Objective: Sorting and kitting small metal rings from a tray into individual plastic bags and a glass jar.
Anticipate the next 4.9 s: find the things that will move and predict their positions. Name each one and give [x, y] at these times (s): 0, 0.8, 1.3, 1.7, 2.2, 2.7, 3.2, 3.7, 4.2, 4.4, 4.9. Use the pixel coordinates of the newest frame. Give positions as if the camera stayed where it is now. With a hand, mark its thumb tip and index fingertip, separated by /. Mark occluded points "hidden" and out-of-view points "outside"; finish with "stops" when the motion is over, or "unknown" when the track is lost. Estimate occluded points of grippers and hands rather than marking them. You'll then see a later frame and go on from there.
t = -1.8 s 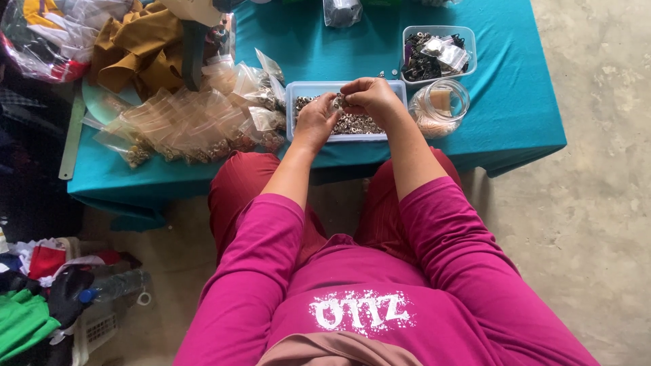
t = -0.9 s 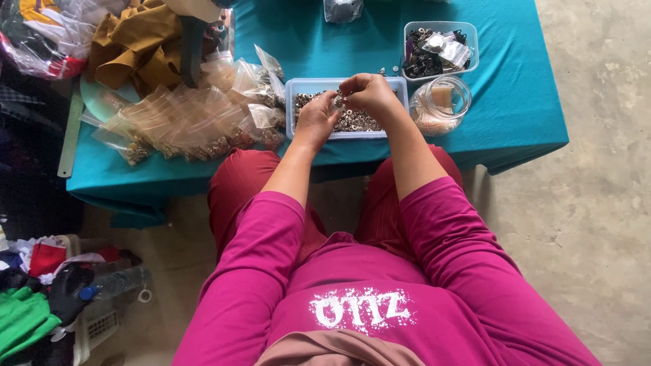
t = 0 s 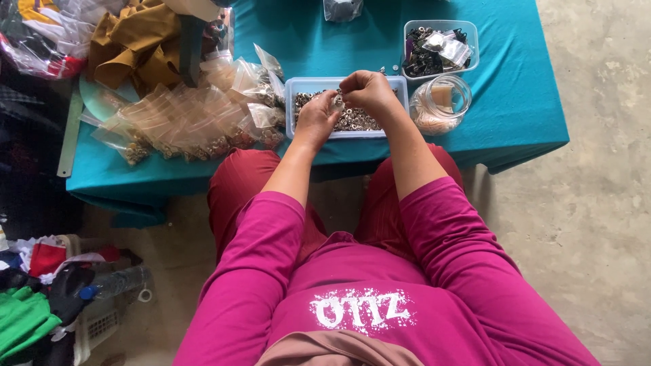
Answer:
small clear zip bag of metal rings: [337, 102] [336, 100] [335, 101] [335, 101] [336, 102] [332, 99] [326, 95] [322, 98] [330, 100] [333, 102] [337, 106]
left hand: [339, 113]/[338, 93] [340, 111]/[338, 92] [340, 112]/[337, 92] [339, 110]/[338, 96] [339, 112]/[337, 100] [340, 106]/[336, 88] [329, 89]/[319, 71] [331, 98]/[321, 81] [337, 109]/[332, 90] [338, 113]/[335, 94] [340, 116]/[337, 94]
right hand: [346, 100]/[338, 84] [344, 97]/[332, 87] [344, 89]/[332, 85] [344, 74]/[328, 65] [363, 69]/[326, 58] [358, 59]/[349, 60] [346, 125]/[338, 111] [352, 122]/[345, 119] [359, 99]/[354, 87] [354, 98]/[351, 85] [350, 102]/[346, 88]

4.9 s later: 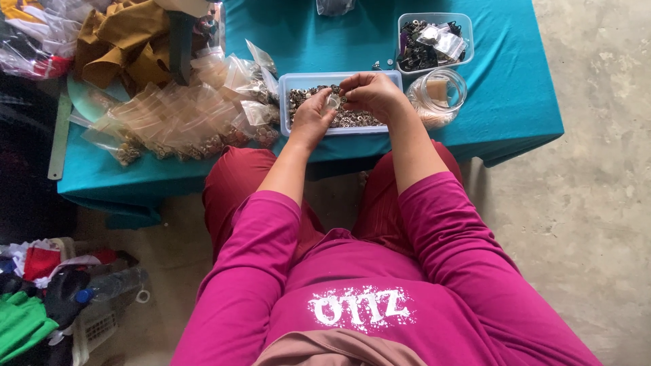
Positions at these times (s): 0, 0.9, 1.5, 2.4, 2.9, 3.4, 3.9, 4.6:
small clear zip bag of metal rings: [333, 102] [334, 102] [335, 102] [333, 103] [328, 95] [332, 101] [338, 83] [341, 98]
left hand: [335, 111]/[332, 89] [337, 113]/[335, 91] [337, 113]/[334, 90] [336, 111]/[335, 90] [335, 101]/[328, 80] [327, 97]/[321, 70] [342, 106]/[345, 87] [346, 112]/[347, 107]
right hand: [346, 97]/[341, 82] [344, 99]/[335, 86] [345, 98]/[336, 86] [343, 103]/[332, 89] [355, 99]/[343, 93] [332, 98]/[325, 83] [340, 79]/[350, 78] [347, 87]/[348, 85]

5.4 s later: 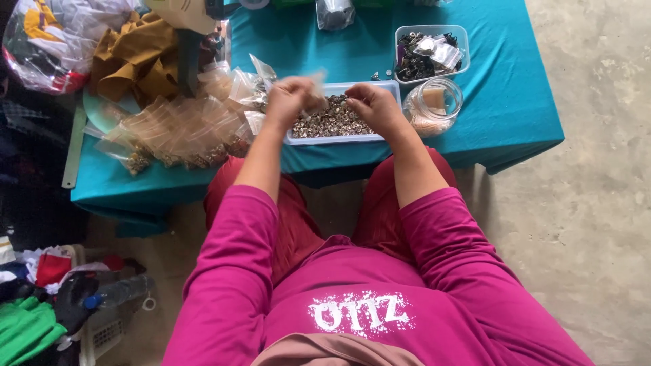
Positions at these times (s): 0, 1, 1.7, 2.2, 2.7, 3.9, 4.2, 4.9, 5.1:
small clear zip bag of metal rings: [314, 94] [268, 72] stops
small clear zip bag: hidden hidden hidden hidden hidden [374, 106] [361, 115] [318, 103] [328, 111]
bunch of empty clear zip bags: hidden hidden hidden [443, 84] [450, 83] [386, 128] [375, 138] [455, 110] [450, 110]
left hand: [317, 86]/[321, 86] [265, 66]/[261, 77] [287, 109]/[289, 91] [289, 162]/[291, 143] [313, 173]/[318, 156] [375, 138]/[371, 109] [358, 122]/[358, 121] [316, 90]/[315, 92] [330, 98]/[329, 98]
right hand: [345, 102]/[343, 94] [351, 109]/[351, 104] [414, 123]/[421, 116] [428, 90]/[426, 87] [465, 80]/[463, 75] [391, 97]/[393, 95] [374, 109]/[378, 101] [409, 90]/[419, 67] [351, 85]/[342, 79]

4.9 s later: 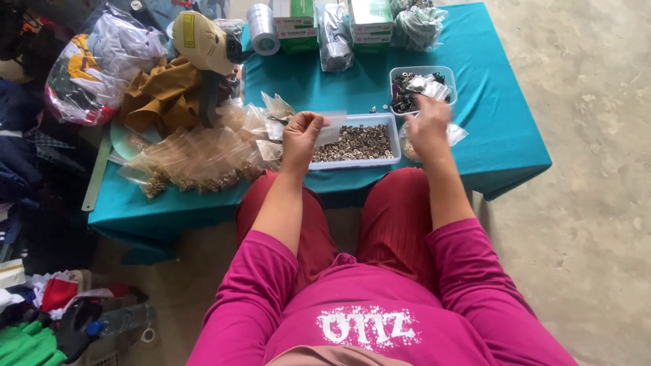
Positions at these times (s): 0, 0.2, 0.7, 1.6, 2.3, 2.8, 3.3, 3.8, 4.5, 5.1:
small clear zip bag: [328, 126] [336, 133] [338, 126] [333, 141] [334, 144] [332, 145] [301, 116] [301, 112] [309, 119] [317, 125]
left hand: [326, 115]/[325, 116] [338, 121]/[337, 121] [341, 133]/[335, 136] [328, 139]/[328, 143] [343, 147]/[340, 129] [341, 157]/[339, 136] [304, 111]/[299, 103] [301, 110]/[299, 100] [320, 121]/[307, 105] [327, 131]/[319, 113]
right hand: [407, 117]/[415, 97] [356, 111]/[347, 107] [343, 133]/[344, 131] [338, 150]/[332, 145] [336, 145]/[334, 135] [337, 151]/[334, 149] [328, 144]/[326, 143] [330, 127]/[317, 140] [324, 149]/[329, 150] [345, 155]/[339, 153]

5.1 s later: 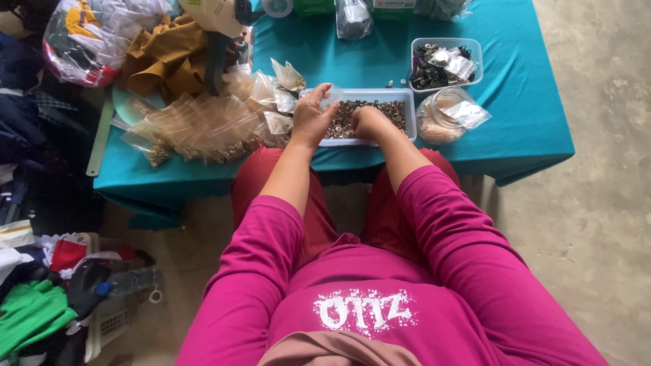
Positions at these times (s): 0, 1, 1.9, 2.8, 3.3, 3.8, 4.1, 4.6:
small clear zip bag: [330, 98] [340, 106] [346, 109] [345, 110] [345, 109] [344, 107] [344, 107] [335, 98]
left hand: [340, 105]/[333, 85] [342, 113]/[340, 96] [346, 119]/[345, 103] [346, 119]/[345, 104] [346, 117]/[345, 101] [346, 116]/[345, 100] [344, 115]/[345, 101] [345, 102]/[340, 87]
right hand: [356, 131]/[350, 128] [363, 103]/[363, 86] [358, 110]/[352, 96] [357, 111]/[350, 95] [354, 106]/[349, 94] [352, 100]/[347, 93] [356, 103]/[345, 93] [364, 86]/[357, 76]

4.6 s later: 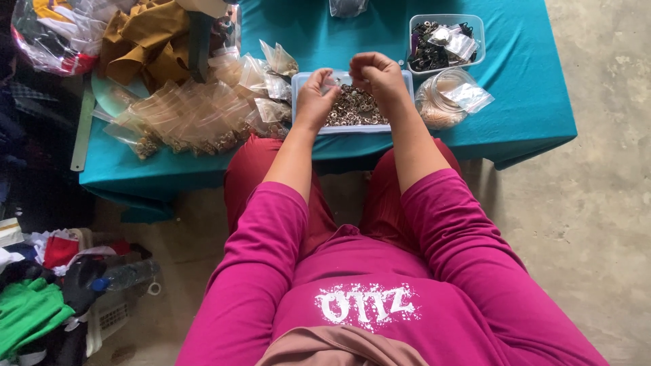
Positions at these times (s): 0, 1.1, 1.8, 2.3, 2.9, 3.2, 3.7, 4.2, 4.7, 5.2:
small clear zip bag: [330, 83] [315, 72] [319, 77] [325, 83] [331, 93] [338, 94] [341, 101] stops
left hand: [340, 87]/[335, 71] [324, 74]/[313, 59] [327, 80]/[319, 64] [333, 87]/[326, 70] [339, 99]/[335, 83] [340, 104]/[339, 88] [342, 108]/[342, 93] stops
right hand: [361, 70]/[353, 59] [348, 120]/[358, 98] [358, 101]/[359, 92] [358, 90]/[356, 83] [363, 91]/[361, 78] [365, 89]/[364, 75] [352, 91]/[351, 77] [350, 92]/[348, 80] stops

